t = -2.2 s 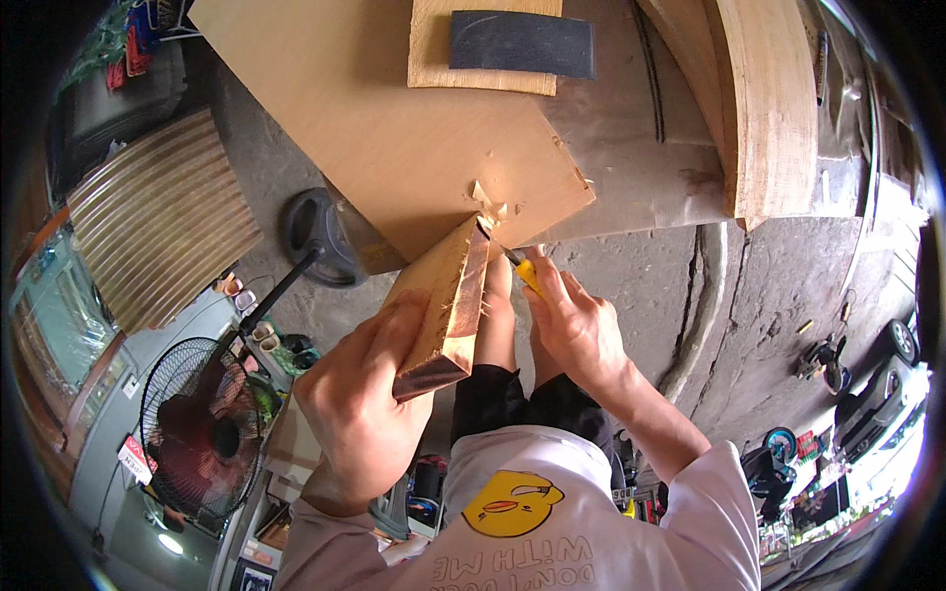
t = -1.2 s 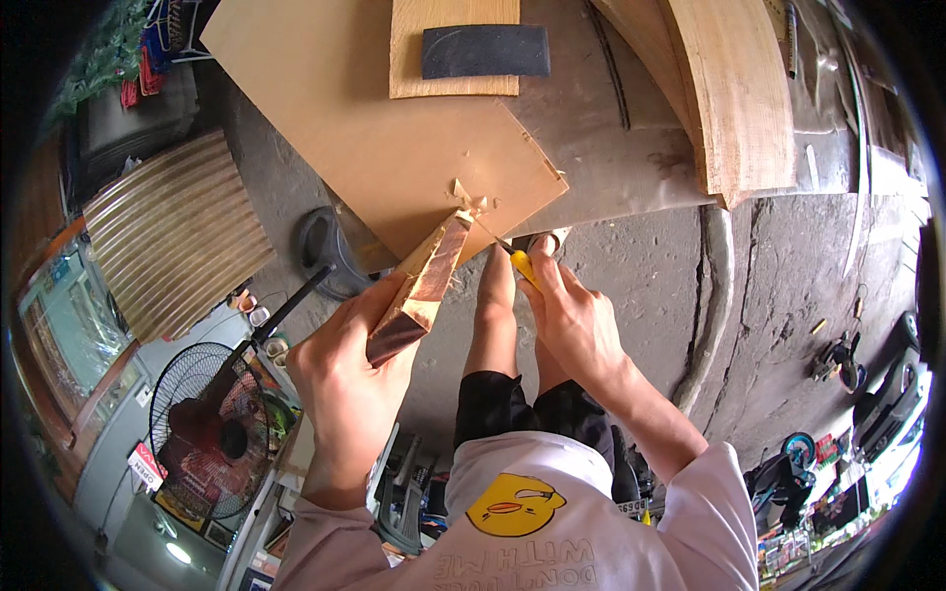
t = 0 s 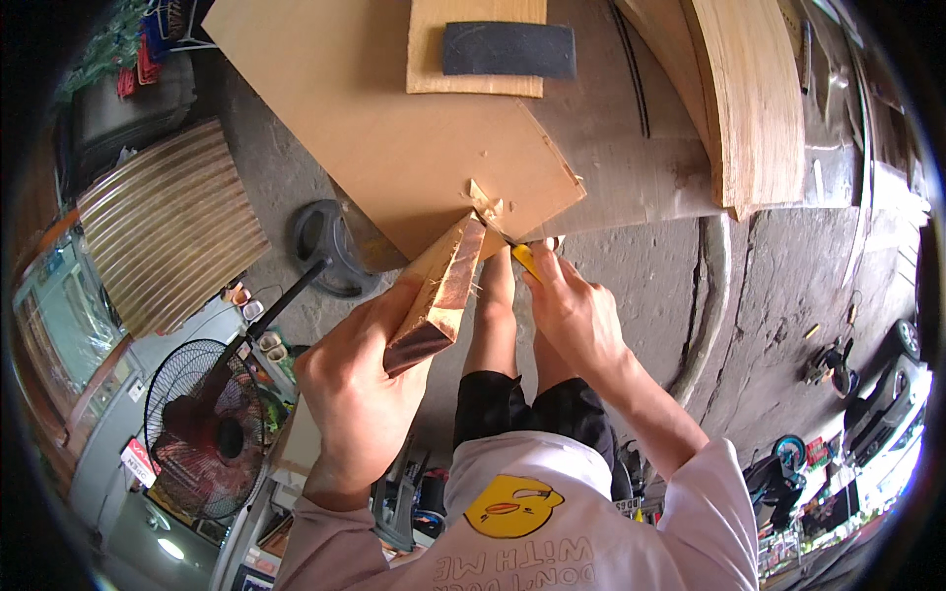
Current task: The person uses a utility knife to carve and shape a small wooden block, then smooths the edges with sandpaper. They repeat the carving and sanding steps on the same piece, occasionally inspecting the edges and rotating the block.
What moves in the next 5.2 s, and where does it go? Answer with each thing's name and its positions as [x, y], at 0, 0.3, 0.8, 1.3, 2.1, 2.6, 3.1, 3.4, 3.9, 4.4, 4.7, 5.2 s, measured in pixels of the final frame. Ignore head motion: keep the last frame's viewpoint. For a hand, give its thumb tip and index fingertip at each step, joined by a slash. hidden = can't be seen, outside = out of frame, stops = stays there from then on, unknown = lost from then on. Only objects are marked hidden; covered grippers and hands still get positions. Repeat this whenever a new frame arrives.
small wooden block with dark edge: [436, 293] [373, 273] [428, 230] [442, 226] [448, 219] [447, 221] [456, 217] [459, 202] [450, 200] [448, 211] [427, 203] [443, 191]
yellow utility knife: [523, 257] [649, 155] [624, 110] stops
black sandpaper piece: [508, 50] [508, 50] [516, 71] [426, 200] [419, 134] [430, 209] [437, 183] [450, 318] [466, 238] [465, 95] outside [585, 9]
left hand: [431, 323]/[408, 288] [361, 320]/[330, 286] [424, 273]/[401, 250] [447, 266]/[415, 238] [464, 269]/[424, 238] [466, 270]/[422, 239] [465, 268]/[431, 240] [464, 267]/[427, 237] [461, 263]/[415, 232] [463, 272]/[427, 238] [472, 271]/[433, 231] [420, 287]/[395, 263]
right hand: [534, 281]/[545, 247] [631, 190]/[661, 139] [556, 82]/[559, 59] [460, 260]/[397, 193] [461, 208]/[387, 145] [460, 247]/[387, 184] [459, 246]/[388, 191] [464, 335]/[407, 304] [479, 279]/[404, 249] [474, 179]/[415, 124] [569, 8]/outside [535, 265]/[536, 221]

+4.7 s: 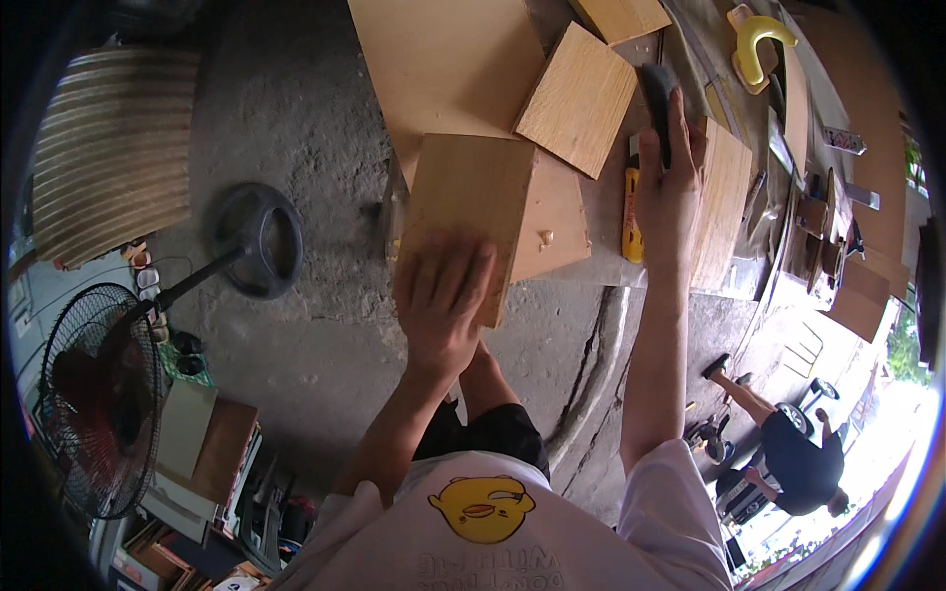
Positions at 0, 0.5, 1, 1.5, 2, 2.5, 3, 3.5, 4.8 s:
small wooden block with dark edge: [469, 222] [476, 216] [441, 227] [406, 198] [427, 200] [417, 203] [384, 266] [373, 270] [660, 527]
black sandpaper piece: [658, 106] [634, 127] stops
left hand: [482, 291]/[480, 247] [427, 295]/[409, 266] [412, 285]/[404, 276] [422, 280]/[390, 269] [447, 207]/[394, 131] [423, 156]/[416, 104] [336, 260]/[344, 200] [317, 270]/[334, 210] outside/[669, 450]
right hand: [649, 134]/[675, 97] [537, 297]/[549, 263] [484, 320]/[502, 274] [453, 314]/[472, 259] [453, 279]/[470, 230] [448, 283]/[463, 233] [436, 327]/[454, 288] [443, 327]/[455, 301] outside/[819, 532]

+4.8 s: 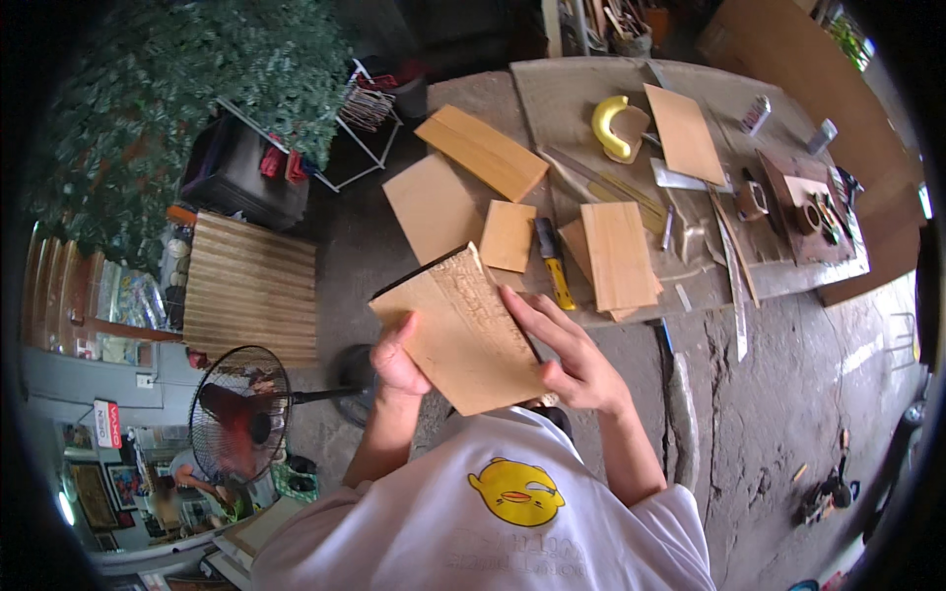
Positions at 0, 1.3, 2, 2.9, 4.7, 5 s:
small wooden block with dark edge: [461, 328] [426, 310] [535, 229] [548, 210] [550, 230] [549, 227]
thin rectangular plywood sheet: [684, 133] [684, 133] [684, 130] [565, 125] [564, 150] [565, 144]
left hand: [399, 318]/[428, 281] [401, 312]/[416, 297] [527, 232]/[510, 226] [538, 208]/[526, 203] [533, 226]/[527, 218] [531, 223]/[528, 217]
right hand: [537, 374]/[507, 288] [696, 206]/[691, 210] [689, 162]/[686, 162] [642, 222]/[612, 211] [640, 244]/[608, 234] [640, 241]/[607, 231]

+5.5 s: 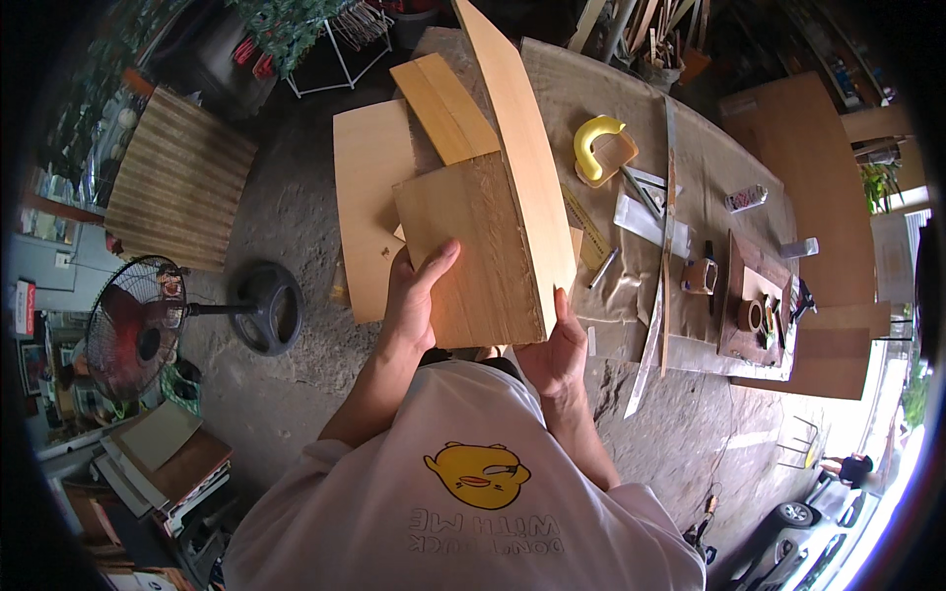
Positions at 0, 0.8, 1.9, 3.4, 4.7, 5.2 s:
small wooden block with dark edge: [469, 253] [445, 234] [428, 232] [455, 288] [363, 265] [370, 266]
thin rectangular plywood sheet: [526, 160] [491, 166] [496, 181] [483, 178] [365, 174] [370, 169]
left hand: [450, 241]/[453, 223] [405, 210]/[434, 198] [412, 213]/[444, 204] [414, 212]/[455, 211] [312, 236]/[386, 236] [315, 235]/[383, 223]
right hand: [564, 293]/[537, 265] [538, 238]/[521, 224] [494, 216]/[476, 229] [482, 240]/[468, 247] [523, 303]/[515, 311] [518, 308]/[512, 312]

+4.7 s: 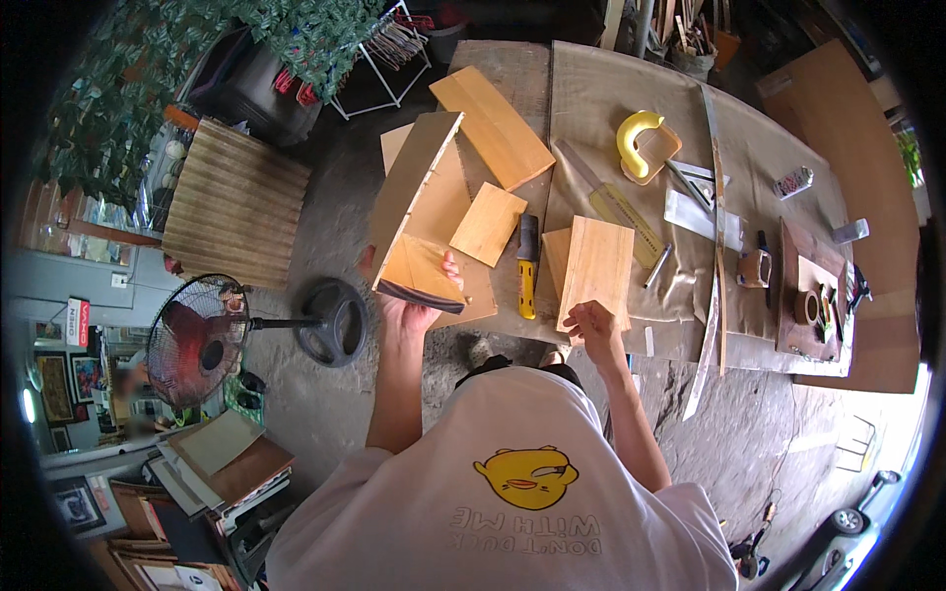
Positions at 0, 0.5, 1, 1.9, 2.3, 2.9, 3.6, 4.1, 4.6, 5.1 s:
small wooden block with dark edge: [418, 275] [418, 275] [444, 309] [396, 270] [401, 266] [415, 273] [442, 300] [443, 292] [459, 286] [452, 279]
thin rectangular plywood sheet: [414, 189] [417, 184] [440, 192] [479, 184] [487, 182] [496, 190] [493, 220] [499, 227] [515, 227] [523, 211]
left hand: [368, 250]/[439, 246] [371, 249]/[435, 234] [389, 253]/[417, 233] [469, 296]/[414, 245] [474, 302]/[420, 238] [479, 307]/[425, 244] [465, 319]/[447, 274] [464, 321]/[449, 276] [481, 320]/[455, 267] [501, 312]/[434, 260]
right hand: [577, 306]/[570, 314] [573, 311]/[567, 316] [582, 298]/[578, 304] [523, 274]/[596, 193] [526, 279]/[600, 197] [533, 286]/[603, 208] [531, 300]/[605, 231] [544, 297]/[603, 244] [570, 291]/[610, 252] [598, 289]/[623, 264]

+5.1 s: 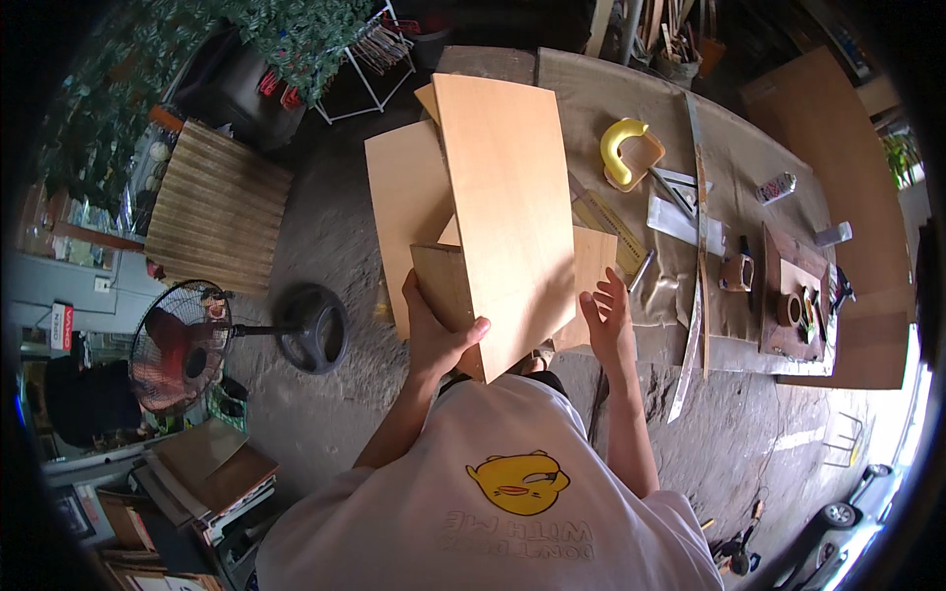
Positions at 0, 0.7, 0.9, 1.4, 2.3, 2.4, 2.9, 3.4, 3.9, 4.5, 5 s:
small wooden block with dark edge: [443, 288] [431, 294] [451, 295] [455, 310] [457, 296] [455, 299] [455, 299] hidden hidden hidden hidden
thin rectangular plywood sheet: [510, 219] [504, 229] [519, 242] [683, 195] [649, 214] [649, 214] hidden hidden hidden hidden hidden
left hand: [487, 319]/[420, 267] [475, 325]/[416, 271] [481, 328]/[437, 275] [432, 295]/[448, 299] [456, 277]/[439, 274] [444, 289]/[439, 284] [361, 422]/[371, 425] [310, 463]/[311, 461] [267, 472]/[269, 472] [214, 436]/[216, 434] [194, 422]/[197, 422]
right hand: [583, 295]/[607, 270] [573, 293]/[580, 278] [578, 290]/[571, 293] [692, 255]/[677, 253] [643, 206]/[644, 205] [602, 230]/[606, 226] [328, 431]/[324, 424] [303, 521]/[307, 516] [246, 554]/[255, 551] [187, 471]/[195, 471] [149, 484]/[158, 486]

